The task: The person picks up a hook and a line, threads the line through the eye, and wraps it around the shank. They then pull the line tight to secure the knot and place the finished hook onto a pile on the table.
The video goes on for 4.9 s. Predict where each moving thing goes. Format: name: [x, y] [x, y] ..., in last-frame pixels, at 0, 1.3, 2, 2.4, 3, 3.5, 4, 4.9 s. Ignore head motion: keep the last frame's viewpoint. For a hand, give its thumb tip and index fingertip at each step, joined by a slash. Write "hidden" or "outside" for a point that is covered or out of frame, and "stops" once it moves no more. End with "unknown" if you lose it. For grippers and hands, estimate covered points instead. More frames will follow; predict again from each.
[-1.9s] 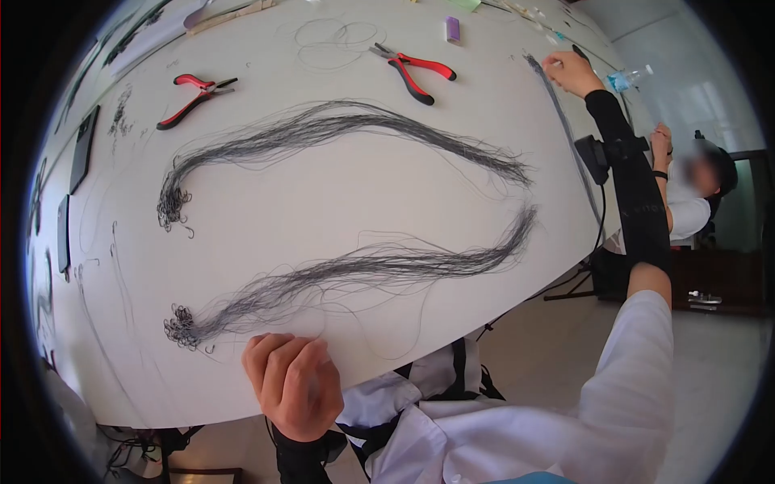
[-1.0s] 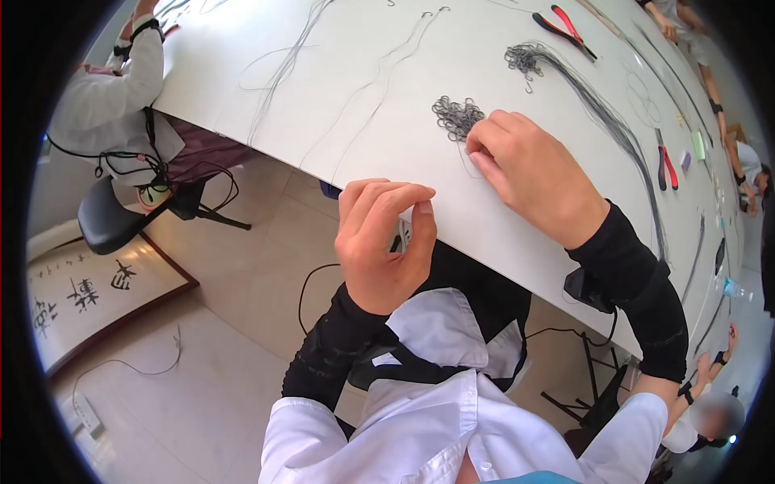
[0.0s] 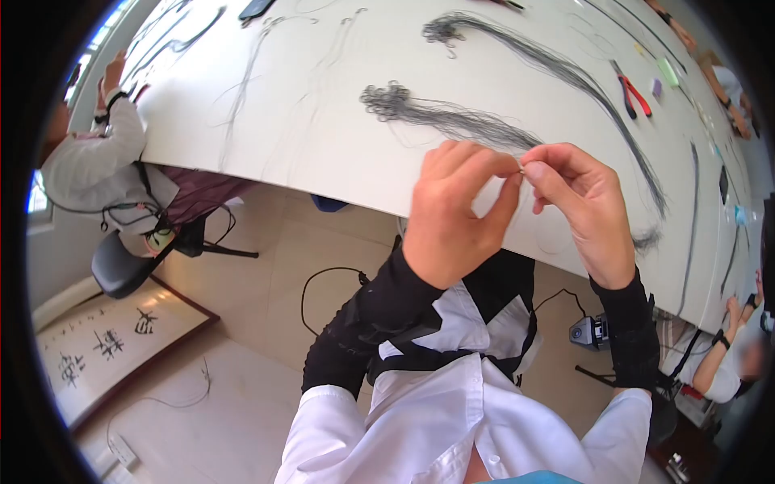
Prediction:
fishing hook with thin line: [521, 168] [545, 191] [550, 197] [548, 201] [550, 195] [553, 200] [550, 202] [546, 209]
left hand: [508, 181]/[512, 173] [527, 198]/[528, 190] [536, 197]/[534, 195] [531, 207]/[535, 197] [525, 204]/[530, 188] [523, 204]/[539, 192] [522, 205]/[537, 194] [528, 214]/[534, 203]
right hand: [536, 165]/[523, 164] [559, 191]/[545, 199] [561, 205]/[561, 198] [558, 205]/[566, 200] [560, 202]/[559, 196] [564, 200]/[553, 211] [559, 202]/[545, 214] [551, 215]/[563, 211]

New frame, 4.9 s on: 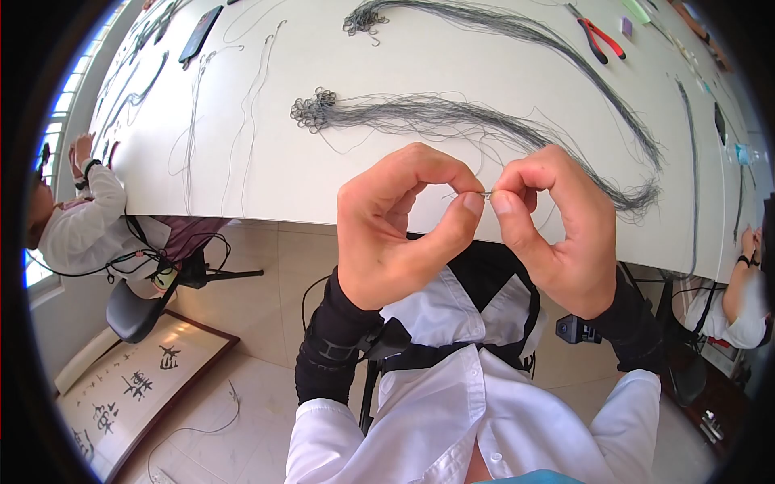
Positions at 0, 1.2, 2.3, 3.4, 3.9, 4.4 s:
fishing hook with thin line: [488, 194] hidden [677, 81] hidden hidden hidden
left hand: [467, 204]/[468, 191] [445, 171]/[455, 158] [465, 168]/[469, 146] [468, 176]/[470, 152] [469, 174]/[475, 151] [466, 170]/[465, 149]

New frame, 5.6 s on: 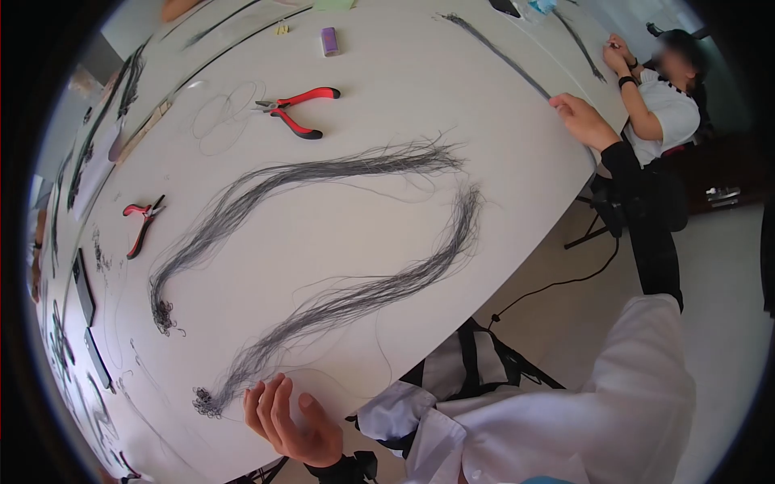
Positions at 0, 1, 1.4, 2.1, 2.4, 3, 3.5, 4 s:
left hand: [297, 396]/[284, 382] [292, 392]/[280, 380] [292, 394]/[278, 381] [217, 455]/[206, 450] [219, 436]/[206, 432] [210, 430]/[193, 427] [222, 427]/[205, 417] [230, 427]/[212, 420]
right hand: [559, 107]/[550, 103] [486, 47]/[473, 46] [538, 89]/[529, 86] [352, 274]/[339, 258] [201, 410]/[195, 399] [180, 391]/[173, 387] [185, 388]/[182, 380] [189, 389]/[186, 379]

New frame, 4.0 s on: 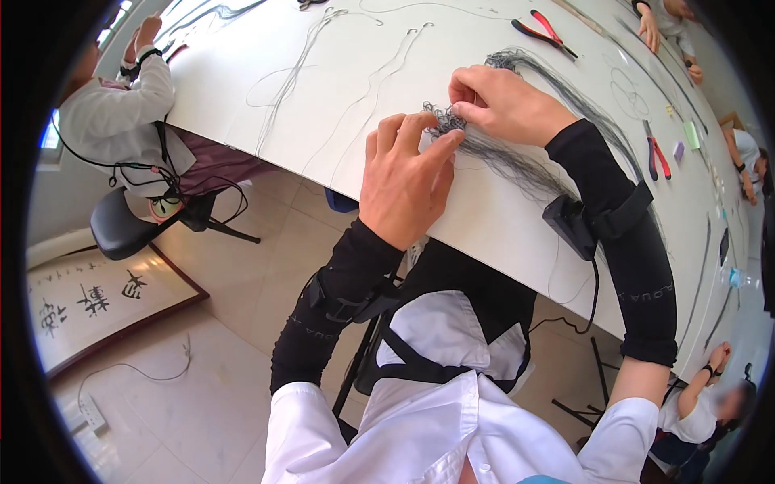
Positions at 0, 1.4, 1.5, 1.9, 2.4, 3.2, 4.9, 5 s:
fishing hook with thin line: [451, 108] [503, 100] [503, 101] [493, 96] [473, 80] [472, 69] outside outside
left hand: [439, 160]/[459, 137] [472, 119]/[482, 93] [487, 109]/[496, 91] [486, 99]/[483, 93] [468, 78]/[467, 77] [460, 74]/[457, 69] outside outside
right hand: [459, 103]/[464, 98] [508, 103]/[511, 105] [508, 103]/[511, 106] [499, 102]/[494, 93] [476, 92]/[474, 90] [481, 72]/[473, 85] unknown

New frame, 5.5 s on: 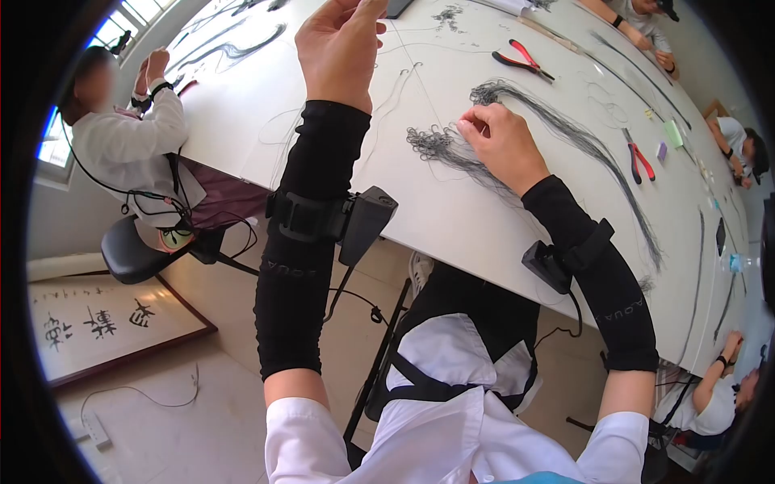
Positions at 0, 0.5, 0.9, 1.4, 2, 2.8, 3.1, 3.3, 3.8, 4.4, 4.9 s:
fishing hook with thin line: hidden hidden hidden [479, 132] [554, 171] [627, 203] [637, 181] [632, 179] [624, 186] stops
left hand: outside outside [284, 45]/[294, 44] [472, 141]/[482, 145] [547, 173]/[544, 170] [614, 210]/[618, 198] [626, 178]/[632, 172] [621, 176]/[629, 170] [607, 180]/[620, 174] stops
right hand: [464, 123]/[466, 123] [424, 51]/[417, 66] [694, 131]/[662, 147] [599, 282]/[603, 270] [630, 258]/[628, 250] [638, 205]/[623, 208] [646, 183]/[632, 194] [640, 183]/[631, 199] [634, 182]/[626, 207] [635, 183]/[624, 201] [632, 185]/[623, 190]

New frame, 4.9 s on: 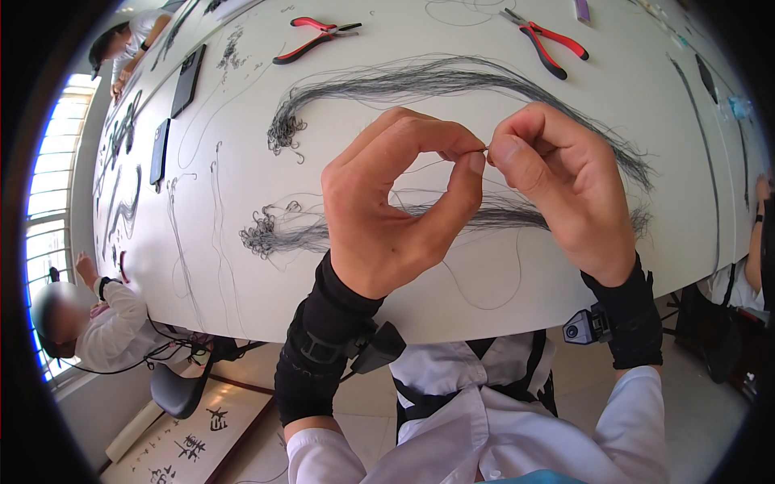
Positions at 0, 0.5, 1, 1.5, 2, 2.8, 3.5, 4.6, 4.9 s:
right hand: [503, 146]/[497, 157] [505, 148]/[503, 157] [507, 149]/[504, 154] [510, 150]/[502, 169] [508, 147]/[499, 184] [503, 158]/[502, 154] [496, 162]/[498, 148] [505, 149]/[490, 156] [509, 150]/[489, 141]

